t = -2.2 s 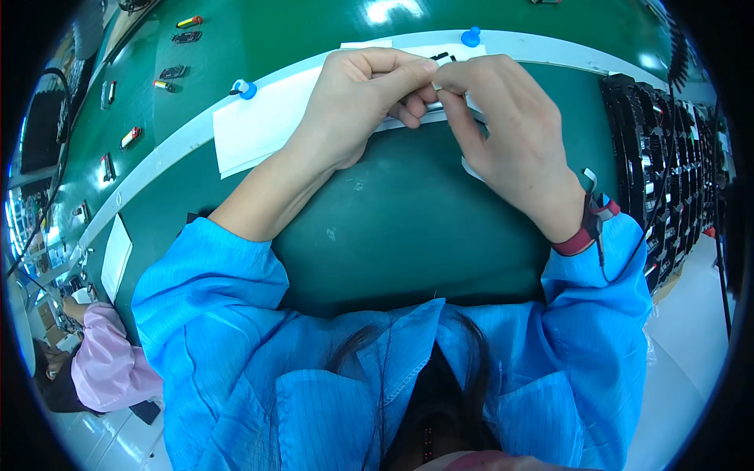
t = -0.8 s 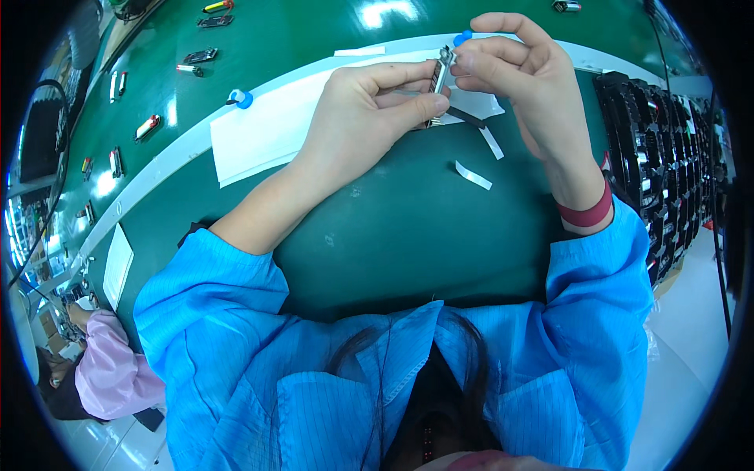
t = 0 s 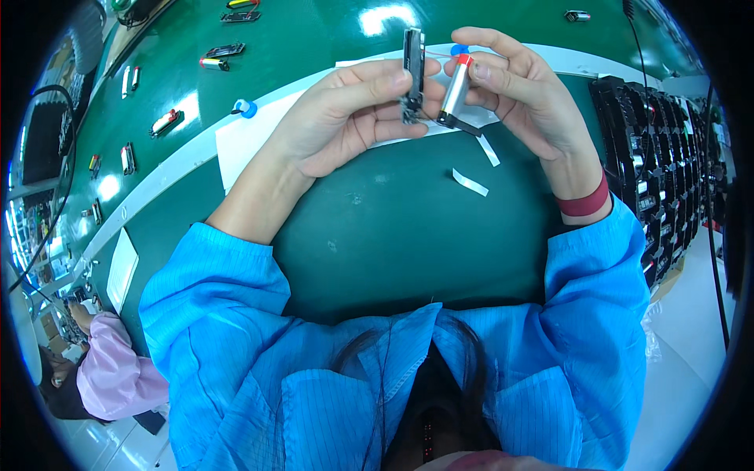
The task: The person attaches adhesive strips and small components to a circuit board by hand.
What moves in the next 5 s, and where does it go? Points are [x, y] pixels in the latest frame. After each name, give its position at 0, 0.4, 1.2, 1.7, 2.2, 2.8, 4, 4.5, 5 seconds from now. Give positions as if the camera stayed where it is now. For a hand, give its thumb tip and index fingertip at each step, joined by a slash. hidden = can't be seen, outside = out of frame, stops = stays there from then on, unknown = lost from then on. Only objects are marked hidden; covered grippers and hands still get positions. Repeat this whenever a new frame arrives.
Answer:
black circuit board: [413, 74] [421, 90] [423, 109] [404, 115] [363, 148] [333, 141] [301, 25] [266, 33] [212, 52]
silver battery with red end: [455, 89] [451, 95] [434, 103] [416, 109] [377, 135] [345, 138] [303, 19] [270, 26] [218, 42]
black circuit board: [225, 51] [225, 51] [225, 51] [225, 51] hidden hidden hidden hidden [238, 112]
silver battery with red end: [213, 62] [213, 62] [213, 62] [213, 62] [213, 62] [213, 62] hidden hidden [256, 142]
black adhesive foam strip: [468, 127] [468, 127] [468, 127] [468, 127] [468, 127] [468, 127] [468, 127] [403, 113] [440, 56]
left hand: [392, 62]/[430, 60] [415, 94]/[441, 90] [421, 116]/[437, 101] [415, 130]/[435, 111] [377, 158]/[408, 139] [349, 160]/[375, 136] [280, 18]/[266, 18] [189, 54]/[184, 50] [223, 124]/[248, 107]
right hand: [479, 68]/[448, 32] [457, 72]/[453, 45] [431, 86]/[451, 45] [441, 71]/[456, 32] [405, 94]/[393, 72] [377, 106]/[359, 70] [359, 63]/[355, 61] [314, 166]/[284, 153] [297, 86]/[294, 56]

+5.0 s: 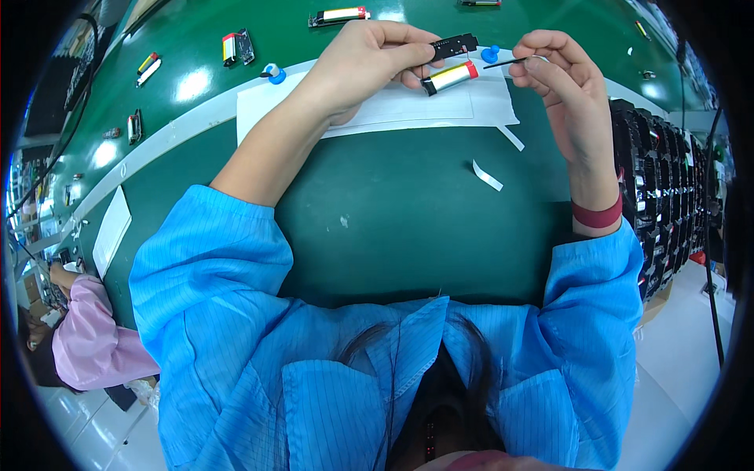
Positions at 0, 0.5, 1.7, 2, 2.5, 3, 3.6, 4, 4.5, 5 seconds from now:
black circuit board: [452, 47] [427, 66] [386, 76] [388, 75] [380, 74] [365, 75] [366, 80] [360, 76] [333, 104] [324, 84]
silver battery with red end: [450, 78] [450, 93] [411, 101] [413, 101] [399, 96] [384, 96] [390, 102] [381, 100] [374, 118] [353, 102]
black adhesive foam strip: [507, 62] [476, 63] [428, 77] [432, 75] [425, 74] [419, 75] [419, 82] [418, 80] [392, 100] [371, 82]
white backing paper strip: hidden hidden hidden hidden hidden hidden hidden hidden [339, 103] [327, 84]
left hand: [436, 49]/[440, 47] [408, 61]/[427, 66] [368, 75]/[393, 71] [372, 78]/[396, 74] [358, 85]/[380, 71] [358, 94]/[382, 76] [358, 100]/[377, 84] [346, 99]/[366, 82] [340, 79]/[358, 95] [332, 52]/[358, 86]
right hand: [534, 58]/[524, 37] [497, 64]/[493, 38] [418, 65]/[417, 52] [419, 66]/[422, 50] [404, 62]/[409, 46] [378, 73]/[376, 51] [379, 75]/[389, 51] [370, 71]/[389, 41] [375, 58]/[396, 37] [353, 79]/[349, 51]

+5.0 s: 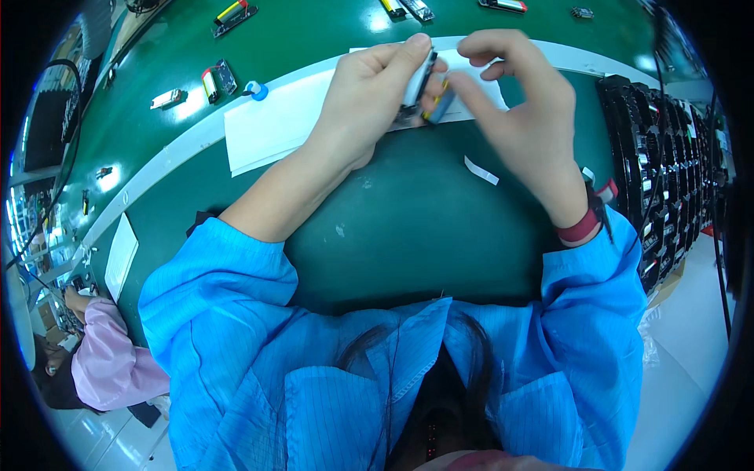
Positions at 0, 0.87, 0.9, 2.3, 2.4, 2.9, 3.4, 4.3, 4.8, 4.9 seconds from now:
black circuit board: [418, 82] [462, 84] [460, 83] [458, 74] [460, 74] [468, 81] [471, 81] [475, 113] [477, 119] [477, 123]
silver battery with red end: [441, 102] hidden hidden [492, 90] [493, 91] [483, 79] [482, 79] [486, 93] [484, 97] [484, 101]
black adhesive foam strip: [416, 82] [462, 84] [460, 83] hidden hidden hidden hidden hidden hidden hidden
white backing paper strip: [416, 82] [459, 83] [457, 83] [265, 121] stops
left hand: [433, 52]/[451, 87] [467, 109]/[463, 61] [469, 109]/[462, 61] [451, 74]/[472, 76] [452, 76]/[473, 76] [465, 90]/[475, 83] [469, 89]/[476, 81] [485, 116]/[496, 105] [484, 117]/[499, 110] [485, 120]/[498, 115]
right hand: [458, 80]/[460, 54] [484, 63]/[482, 41] [485, 62]/[480, 43] [504, 63]/[472, 37] [508, 63]/[469, 34] [492, 64]/[484, 38] [489, 63]/[484, 40] [508, 69]/[497, 34] [511, 62]/[497, 38] [513, 71]/[500, 44]

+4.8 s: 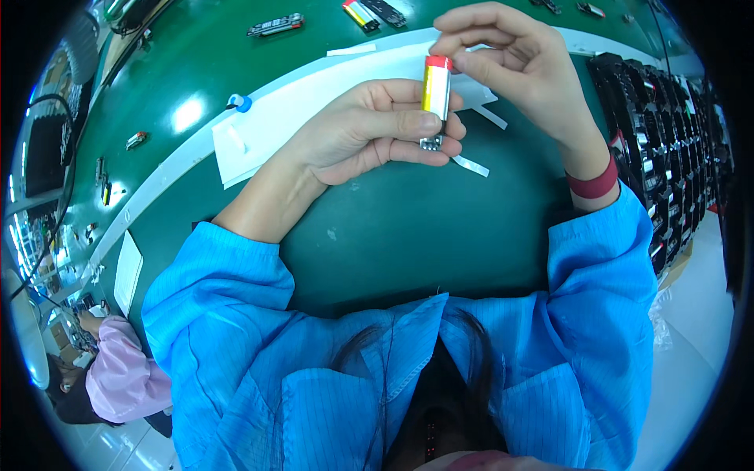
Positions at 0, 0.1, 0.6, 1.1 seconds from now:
silver battery with red end: [436, 92] [436, 96] [440, 102] [446, 105]
left hand: [432, 116]/[458, 102] [433, 119]/[458, 108] [438, 129]/[461, 118] [450, 141]/[462, 121]
right hand: [457, 50]/[440, 25] [461, 60]/[445, 30] [462, 68]/[445, 34] [453, 71]/[436, 50]

